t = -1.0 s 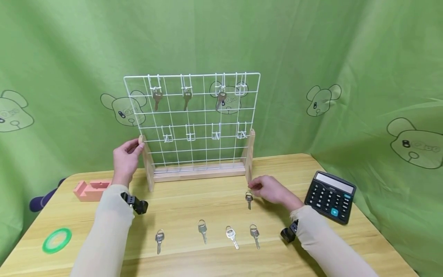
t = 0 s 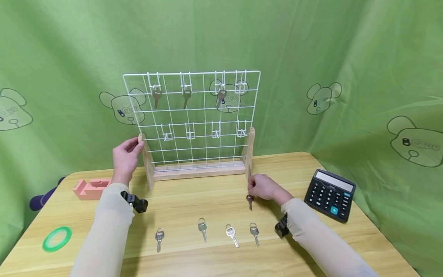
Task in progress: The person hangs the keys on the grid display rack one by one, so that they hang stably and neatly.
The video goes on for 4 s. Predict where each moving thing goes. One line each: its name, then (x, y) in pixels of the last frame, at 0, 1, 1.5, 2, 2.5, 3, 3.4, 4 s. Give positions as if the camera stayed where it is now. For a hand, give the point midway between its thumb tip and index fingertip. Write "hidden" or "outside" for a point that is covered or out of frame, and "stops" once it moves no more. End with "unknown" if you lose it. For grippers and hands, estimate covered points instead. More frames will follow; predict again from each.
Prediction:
silver key with ring: (250, 200) (242, 190) (240, 187) (240, 179) (240, 169) (242, 156) (244, 148) (248, 134)
right hand: (261, 190) (255, 184) (252, 180) (253, 171) (254, 161) (255, 149) (257, 139) (261, 125)

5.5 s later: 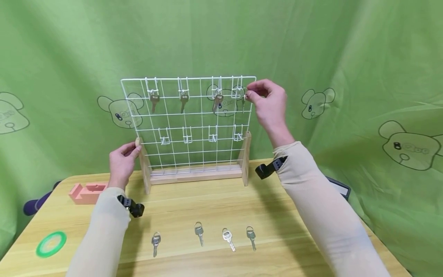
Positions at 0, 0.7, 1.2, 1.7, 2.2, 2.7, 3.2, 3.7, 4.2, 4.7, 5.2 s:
right hand: (258, 90) (258, 93) (256, 121) (241, 151) (231, 168) (222, 180) (207, 191) (191, 207) (179, 220) (169, 229) (169, 231)

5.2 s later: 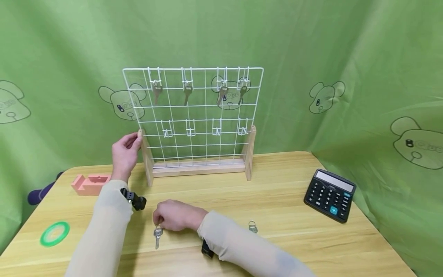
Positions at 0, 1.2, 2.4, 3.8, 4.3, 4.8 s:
silver key with ring: (158, 235) (158, 226) (163, 193) (166, 162) (164, 154) (167, 146)
right hand: (171, 225) (169, 216) (175, 186) (178, 156) (177, 145) (179, 139)

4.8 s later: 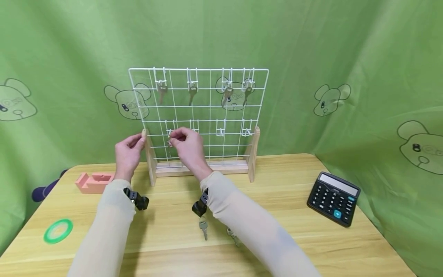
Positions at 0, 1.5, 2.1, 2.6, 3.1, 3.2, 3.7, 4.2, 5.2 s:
silver key with ring: (204, 228) (204, 228) (204, 228) (204, 228) (204, 228) (204, 228) (204, 228) (204, 228) (209, 218)
right hand: (182, 139) (185, 150) (194, 170) (202, 186) (213, 202) (213, 205) (214, 213) (215, 216) (216, 208)

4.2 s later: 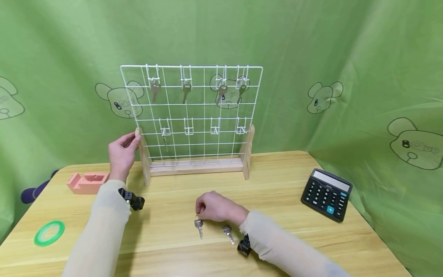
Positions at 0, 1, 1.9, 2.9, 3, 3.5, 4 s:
silver key with ring: (199, 226) (203, 216) (197, 203) (195, 185) (195, 183) (195, 176) (193, 166)
right hand: (210, 214) (211, 206) (208, 194) (207, 175) (208, 173) (207, 167) (205, 156)

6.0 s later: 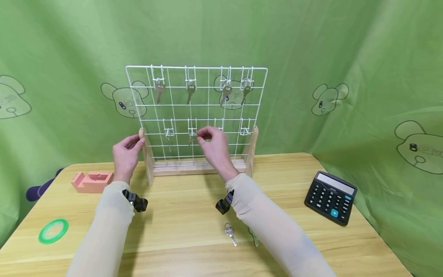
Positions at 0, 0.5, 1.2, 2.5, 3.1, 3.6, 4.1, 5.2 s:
shiny silver key with ring: (230, 233) (230, 233) (230, 233) (230, 233) (231, 233) (232, 238) (227, 231) (226, 212)
right hand: (209, 137) (216, 157) (227, 188) (238, 220) (238, 222) (240, 225) (236, 218) (237, 201)

